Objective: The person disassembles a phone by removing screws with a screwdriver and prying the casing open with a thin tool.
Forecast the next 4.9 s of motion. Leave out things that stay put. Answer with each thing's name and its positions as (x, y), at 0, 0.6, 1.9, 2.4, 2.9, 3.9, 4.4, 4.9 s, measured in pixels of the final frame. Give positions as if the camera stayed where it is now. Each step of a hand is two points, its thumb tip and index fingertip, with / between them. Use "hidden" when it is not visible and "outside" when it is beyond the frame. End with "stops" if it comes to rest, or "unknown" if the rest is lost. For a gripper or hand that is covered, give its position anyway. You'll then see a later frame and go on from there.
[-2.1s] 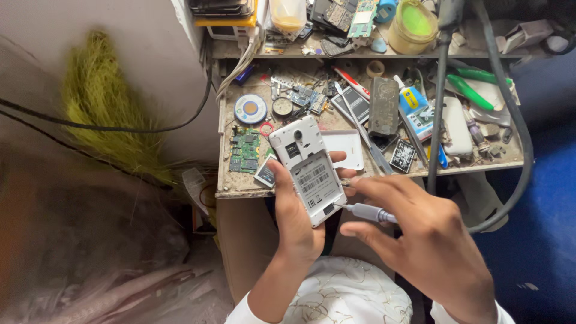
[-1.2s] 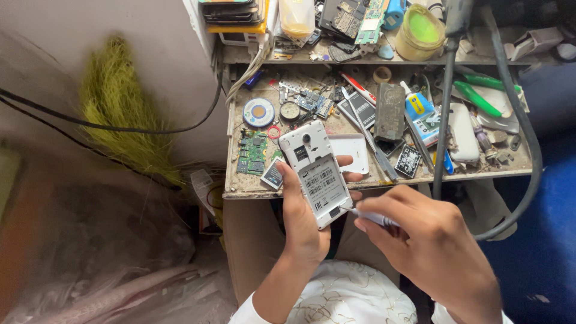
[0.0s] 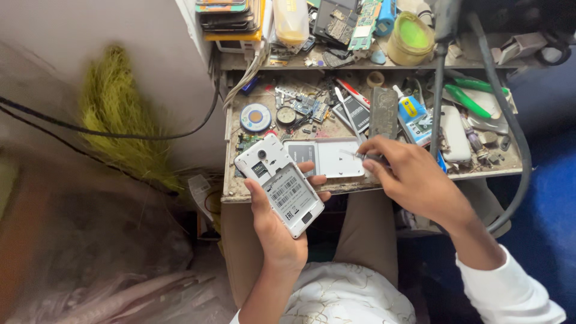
white smartphone without back cover: (279, 184) (274, 185) (280, 184) (279, 183) (289, 183) (294, 185) (304, 188) (307, 190)
grey precision screwdriver: (371, 160) (357, 151) (426, 171) (386, 239) (388, 244) (396, 234) (384, 217) (380, 213)
left hand: (245, 185)/(283, 156) (235, 185)/(280, 155) (233, 182)/(284, 156) (235, 181)/(288, 158) (242, 179)/(293, 149) (246, 185)/(306, 154) (246, 195)/(318, 158) (259, 196)/(319, 161)
right hand: (360, 162)/(359, 148) (344, 153)/(343, 139) (456, 131)/(422, 128) (387, 255)/(391, 223) (373, 247)/(382, 225) (377, 223)/(390, 209) (366, 213)/(379, 199) (365, 202)/(378, 201)

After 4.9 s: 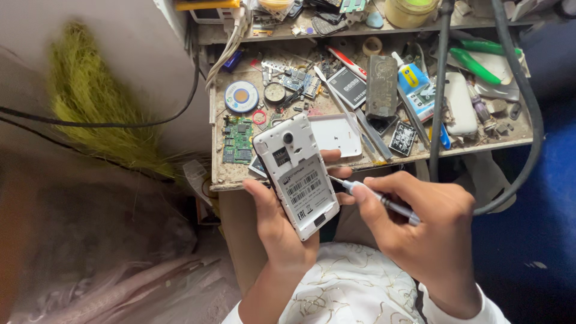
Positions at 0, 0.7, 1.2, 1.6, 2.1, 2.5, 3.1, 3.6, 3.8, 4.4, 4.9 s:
white smartphone without back cover: (296, 176) (299, 176) (297, 178) (300, 178) (307, 182) (311, 181) (311, 180) (315, 181) (312, 179) (323, 156) (317, 152)
grey precision screwdriver: (375, 198) (366, 185) (369, 168) (368, 177) (374, 177) (369, 185) (379, 180) (389, 180) (400, 171) (396, 143) (408, 137)
left hand: (242, 185)/(308, 143) (257, 173)/(309, 146) (255, 171)/(307, 146) (257, 171)/(311, 146) (265, 172)/(321, 150) (270, 170)/(325, 155) (269, 171)/(327, 153) (272, 170)/(330, 149) (269, 169)/(327, 148) (336, 155)/(332, 127) (332, 148)/(332, 142)
right hand: (359, 186)/(373, 184) (349, 204)/(362, 178) (349, 178)/(364, 149) (346, 183)/(357, 167) (352, 181)/(359, 146) (358, 201)/(336, 158) (356, 185)/(364, 139) (371, 183)/(378, 141) (378, 166)/(390, 133) (383, 140)/(394, 117) (396, 131)/(406, 113)

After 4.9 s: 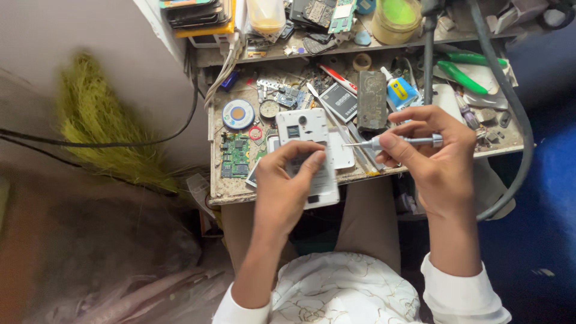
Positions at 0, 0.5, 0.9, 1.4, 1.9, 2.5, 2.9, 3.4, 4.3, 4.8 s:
white smartphone without back cover: (308, 158) (283, 140) (311, 114) (307, 131) (267, 160) (274, 160) (280, 160) (283, 162) (273, 160) (272, 162)
grey precision screwdriver: (393, 142) (407, 144) (399, 144) (416, 153) (352, 184) (355, 202) (361, 215) (361, 216) (354, 211) (355, 200)
left hand: (322, 154)/(322, 149) (300, 142)/(297, 128) (300, 146)/(318, 128) (317, 137)/(318, 99) (220, 150)/(265, 122) (231, 141)/(277, 122) (237, 143)/(284, 123) (243, 144)/(285, 125) (236, 149)/(274, 124) (232, 150)/(272, 125)
right hand: (382, 136)/(391, 119) (398, 137)/(407, 121) (396, 137)/(404, 125) (426, 141)/(417, 135) (356, 191)/(356, 178) (347, 211)/(346, 187) (349, 213)/(350, 200) (349, 214)/(352, 203) (341, 218)/(337, 199) (345, 209)/(350, 195)

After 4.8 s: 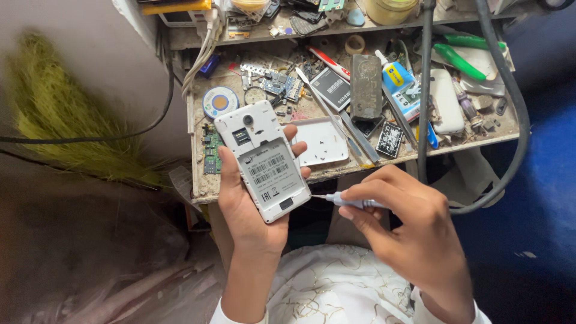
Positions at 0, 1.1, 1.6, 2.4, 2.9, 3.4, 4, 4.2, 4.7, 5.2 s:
white smartphone without back cover: (263, 161) (265, 162) (266, 163) (266, 165) (267, 170) (263, 177) (260, 172) (260, 170) (258, 169) (263, 170)
grey precision screwdriver: (356, 201) (367, 210) (365, 210) (366, 211) (360, 213) (357, 208) stops
left hand: (218, 151)/(261, 120) (216, 153)/(264, 118) (219, 158)/(265, 120) (220, 160)/(266, 121) (225, 171)/(263, 129) (219, 175)/(260, 136) (211, 171)/(259, 129) (212, 168)/(262, 127) (210, 169)/(257, 128) (217, 170)/(262, 128)
right hand: (345, 211)/(350, 195) (348, 208)/(358, 200) (348, 208)/(358, 200) (348, 206)/(359, 202) (336, 210)/(357, 211) (340, 222)/(342, 204) (337, 219)/(348, 182) (340, 209)/(356, 185) (347, 220)/(346, 196) (343, 223)/(344, 162)

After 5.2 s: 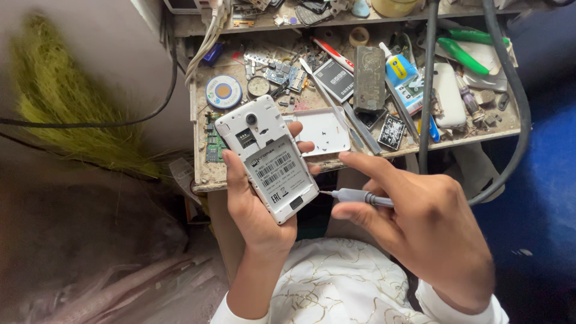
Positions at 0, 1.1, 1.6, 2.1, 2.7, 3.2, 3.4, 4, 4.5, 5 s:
white smartphone without back cover: (267, 159) (265, 161) (261, 158) (254, 157) (255, 170) (264, 208) (269, 219) (270, 228) (266, 231) (272, 234)
grey precision screwdriver: (361, 197) (359, 199) (357, 203) (379, 204) (357, 147) (350, 125) (353, 133) hidden hidden (361, 196)
left hand: (222, 156)/(267, 118) (218, 157)/(266, 119) (212, 154)/(261, 116) (199, 156)/(253, 112) (204, 161)/(254, 127) (204, 206)/(266, 164) (211, 218)/(269, 176) (219, 227)/(276, 190) (229, 224)/(275, 194) (232, 224)/(280, 197)
right hand: (344, 213)/(347, 153) (339, 208)/(344, 166) (344, 222)/(348, 195) (372, 213)/(378, 189) (362, 146)/(349, 129) (343, 122)/(339, 127) (332, 132)/(339, 130) (329, 133)/(334, 129) (358, 193)/(339, 172) (368, 214)/(355, 179)

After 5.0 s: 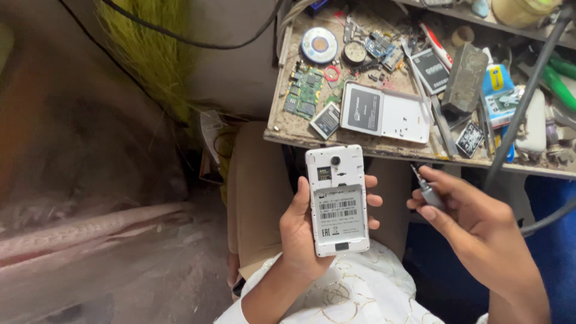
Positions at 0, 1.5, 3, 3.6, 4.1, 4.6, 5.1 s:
white smartphone without back cover: (337, 201) (344, 203) (319, 207) (337, 206) (353, 199) (376, 209) (400, 220)
grey precision screwdriver: (428, 193) (394, 69) (404, 81) stops
thin metal pry tool: (422, 95) (422, 95) (422, 95) (425, 95) (541, 111) outside outside
left hand: (299, 179)/(354, 168) (308, 175)/(361, 171) (283, 190)/(331, 166) (303, 185)/(351, 168) (315, 178)/(372, 168) (325, 187)/(405, 190) (345, 208)/(423, 208)
right hand: (431, 212)/(428, 174) (399, 79)/(402, 58) (446, 132)/(456, 116) (439, 144)/(449, 117) (495, 129)/(482, 127) (505, 210)/(504, 200) (501, 232)/(531, 223)

